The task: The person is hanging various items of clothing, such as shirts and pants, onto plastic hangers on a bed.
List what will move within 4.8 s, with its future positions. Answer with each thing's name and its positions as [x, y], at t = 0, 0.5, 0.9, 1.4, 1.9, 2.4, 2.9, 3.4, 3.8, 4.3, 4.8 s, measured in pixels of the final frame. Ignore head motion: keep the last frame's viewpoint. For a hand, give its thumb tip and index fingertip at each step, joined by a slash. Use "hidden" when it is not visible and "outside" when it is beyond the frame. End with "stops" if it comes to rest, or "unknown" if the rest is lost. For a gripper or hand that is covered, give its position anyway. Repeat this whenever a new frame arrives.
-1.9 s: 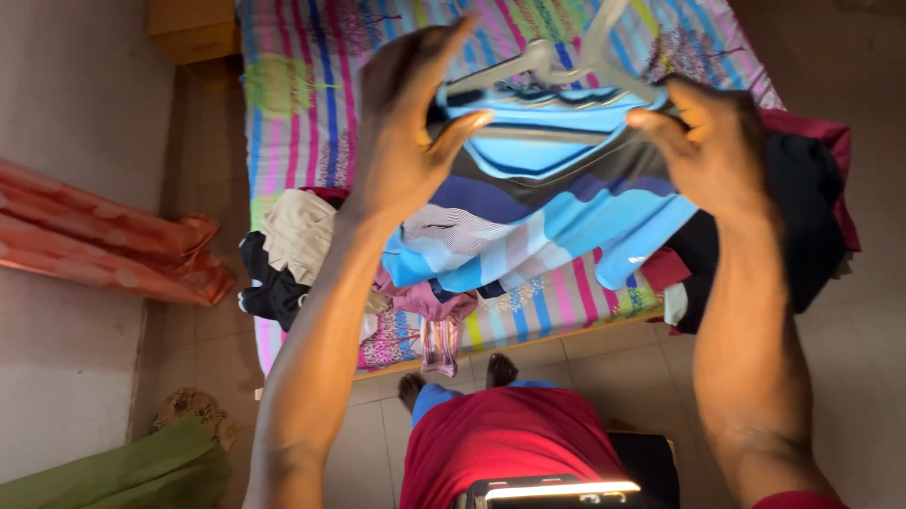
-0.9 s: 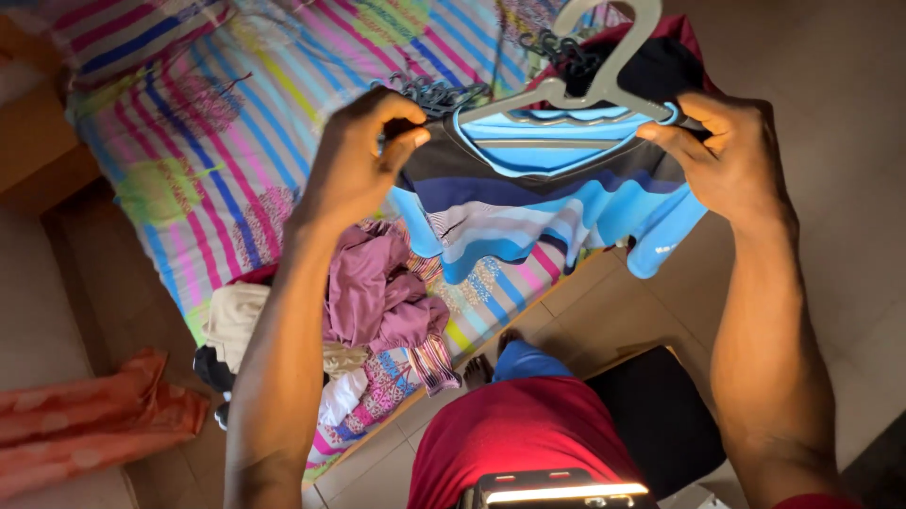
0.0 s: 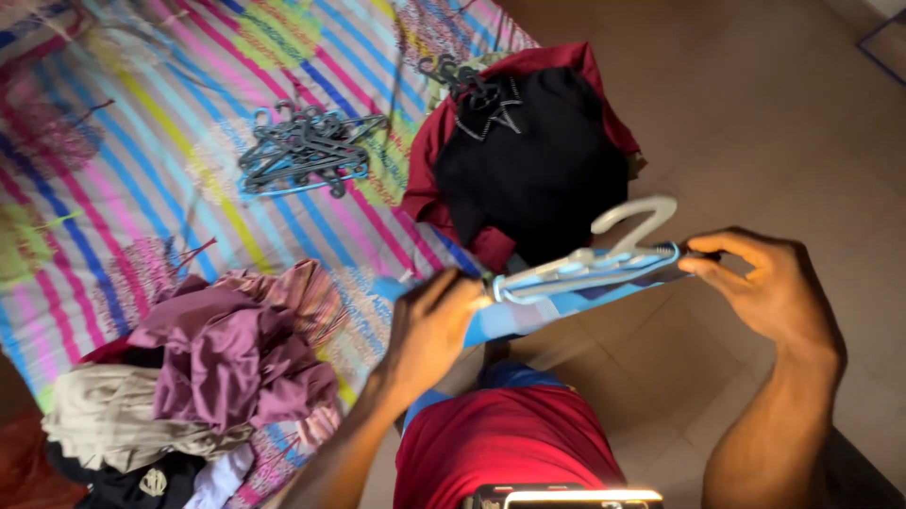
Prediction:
blue striped V-neck shirt: [566, 300] [739, 201] [761, 94] [660, 22] [580, 60] [579, 81] [529, 108] stops
grey plastic hanger: [602, 259] [706, 194] [751, 126] [611, 33] [498, 38] [493, 85] stops
left hand: [476, 301]/[480, 293] [643, 218]/[641, 205] [714, 123]/[707, 110] outside outside [572, 115]/[556, 106] [589, 126]/[567, 106] [500, 244]/[472, 227] [407, 353]/[374, 347] [346, 355]/[315, 352] [334, 266]/[316, 256]
right hand: [687, 265]/[690, 246] [837, 146]/[848, 136] [885, 32]/[890, 17] outside outside [618, 60]/[609, 36] [618, 94]/[605, 67] [525, 191]/[501, 165] [432, 278]/[398, 264] [355, 276]/[322, 267] [351, 208]/[329, 195]

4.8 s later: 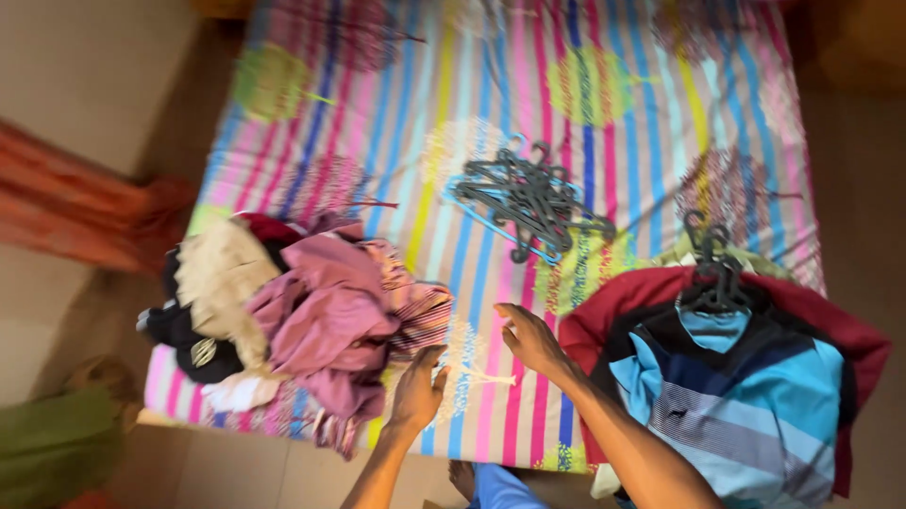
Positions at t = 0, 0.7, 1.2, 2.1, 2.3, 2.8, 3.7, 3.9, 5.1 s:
grey plastic hanger: hidden [527, 185] [524, 183] [521, 178] [500, 194] [495, 200] [466, 249] [454, 299] [278, 416]
left hand: [447, 369]/[443, 348] [448, 318]/[446, 299] [437, 338]/[435, 321] [412, 397]/[408, 378] [413, 401]/[409, 382] [410, 383]/[407, 364] [418, 277]/[394, 247] [416, 328]/[400, 325] [265, 438]/[268, 420]
right hand: [503, 330]/[497, 305] [543, 228]/[547, 207] [545, 229]/[557, 218] [552, 232]/[547, 228] [546, 236]/[539, 237] [549, 216]/[541, 224] [525, 245]/[525, 257] [510, 279]/[516, 298] [343, 413]/[352, 417]

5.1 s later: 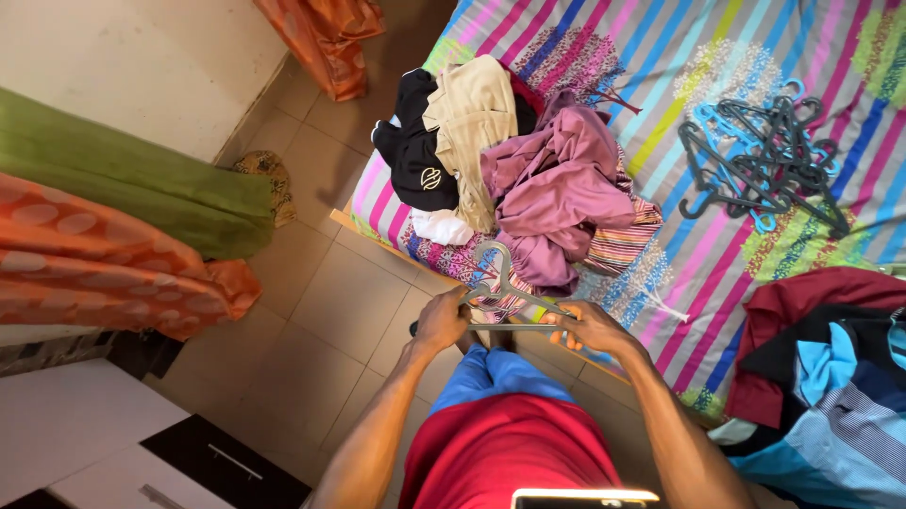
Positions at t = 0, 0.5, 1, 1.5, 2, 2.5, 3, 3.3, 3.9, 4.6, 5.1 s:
grey plastic hanger: [505, 300] [519, 306] [513, 281] [472, 212] [454, 169] [459, 163] [446, 196] stops
pink buttoned top: [555, 181] [555, 181] [555, 181] [555, 181] [555, 181] [561, 195] [611, 195] [755, 183] [755, 227] [703, 187] [688, 171]
left hand: [465, 311]/[467, 296] [484, 314]/[482, 295] [469, 285]/[465, 274] [442, 227]/[446, 232] [442, 196]/[443, 196] [459, 224]/[461, 225] [501, 223]/[504, 213] [604, 261]/[614, 165] [727, 142]/[752, 139] [770, 143]/[742, 143] [672, 61]/outside
right hand: [550, 319]/[546, 324] [556, 323]/[555, 328] [569, 299]/[571, 290] [563, 259]/[572, 252] [593, 234]/[603, 228] [619, 215]/[616, 217] [716, 200]/[743, 190] outside outside [806, 279]/outside [900, 293]/[899, 294]

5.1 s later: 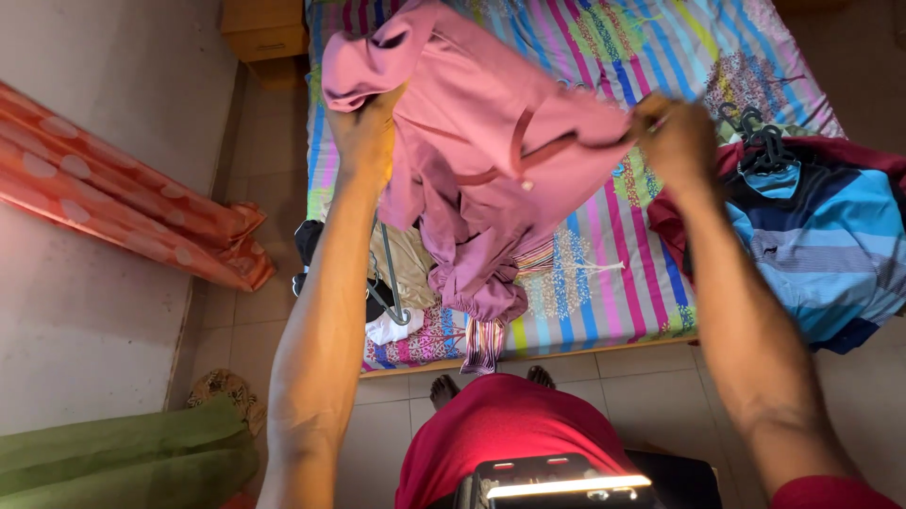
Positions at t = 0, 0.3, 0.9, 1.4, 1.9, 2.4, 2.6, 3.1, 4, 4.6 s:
pink buttoned top: [481, 134] [497, 115] [545, 127] [557, 161] [580, 186] [622, 197] [617, 188] [574, 193] [648, 152] [585, 197]
pink drawstring pants: [478, 290] [478, 290] [478, 290] [478, 290] [478, 290] [478, 290] [478, 290] [478, 290] [459, 263] [464, 241]
left hand: [403, 80]/[376, 46] [391, 42]/[365, 28] [377, 48]/[371, 43] [552, 108]/[555, 95] [458, 159]/[445, 124] [624, 183]/[631, 112] [631, 156]/[615, 134] [591, 141]/[595, 116] [478, 280]/[474, 274] [467, 264]/[469, 261]
right hand: [638, 117]/[639, 119] outside [696, 68]/[694, 33] [580, 178]/[607, 55] [790, 65]/[774, 55] [702, 54]/[708, 54] [708, 92]/[705, 69] [621, 142]/[638, 86] [712, 142]/[728, 106] [613, 191]/[625, 164]

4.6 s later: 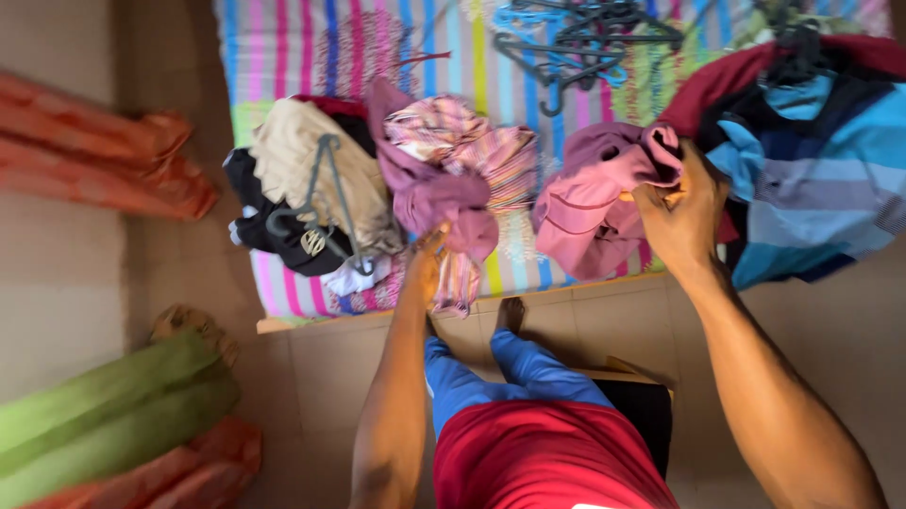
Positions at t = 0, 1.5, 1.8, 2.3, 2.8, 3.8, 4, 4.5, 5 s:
pink buttoned top: [606, 198] [632, 424] stops
pink drawstring pants: [439, 205] [565, 487] [533, 482] [495, 426] [498, 394] [506, 310] [515, 334] [597, 310] [592, 369]
left hand: [443, 232]/[445, 223] [426, 317]/[298, 193] [398, 175]/[340, 158] [463, 194]/[431, 216] [447, 276]/[476, 255] [372, 231]/[366, 185] [407, 239]/[375, 175] [344, 242]/[372, 221] [427, 222]/[457, 201]
right hand: [640, 184]/[663, 149] [674, 107]/[609, 101] [606, 166]/[588, 115] [546, 208]/[539, 251] [509, 241]/[484, 189] [622, 147]/[623, 120] [595, 159]/[583, 161] [753, 79]/[735, 78] [759, 95]/[742, 107]

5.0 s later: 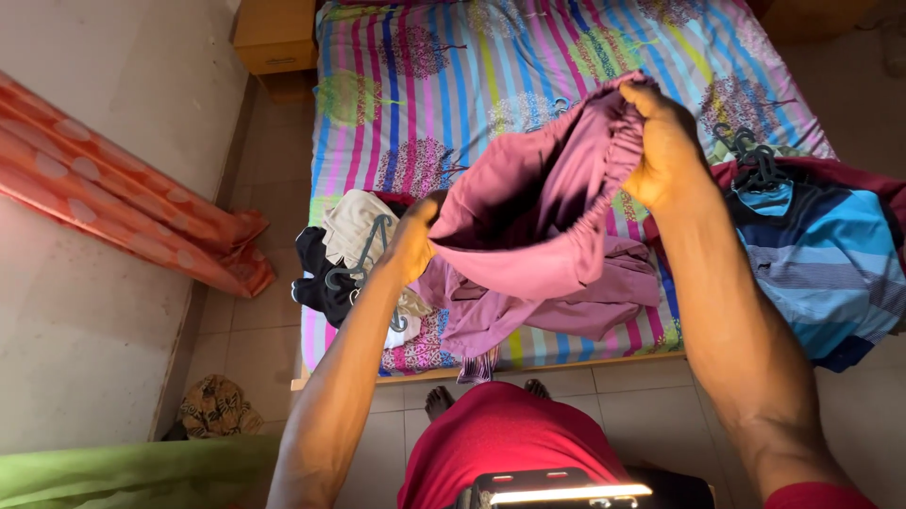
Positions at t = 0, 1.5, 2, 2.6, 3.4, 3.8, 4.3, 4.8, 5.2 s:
pink drawstring pants: [535, 219] [488, 139] [486, 214] [492, 149] [506, 210] [507, 212] [538, 211] [518, 185] [523, 232]
left hand: [443, 196]/[467, 196] [296, 39]/[278, 23] [356, 150]/[352, 149] [322, 83]/[319, 66] [372, 153]/[386, 155] [363, 165]/[372, 163] [356, 174]/[340, 159] [360, 122]/[342, 118] [338, 210]/[325, 189]
right hand: [627, 84]/[620, 91] [669, 73]/[668, 60] [634, 114]/[630, 109] [702, 18]/[702, 23] [659, 113]/[654, 98] [672, 118]/[640, 118] [715, 148]/[740, 119] [681, 101]/[705, 88] [728, 165]/[738, 132]

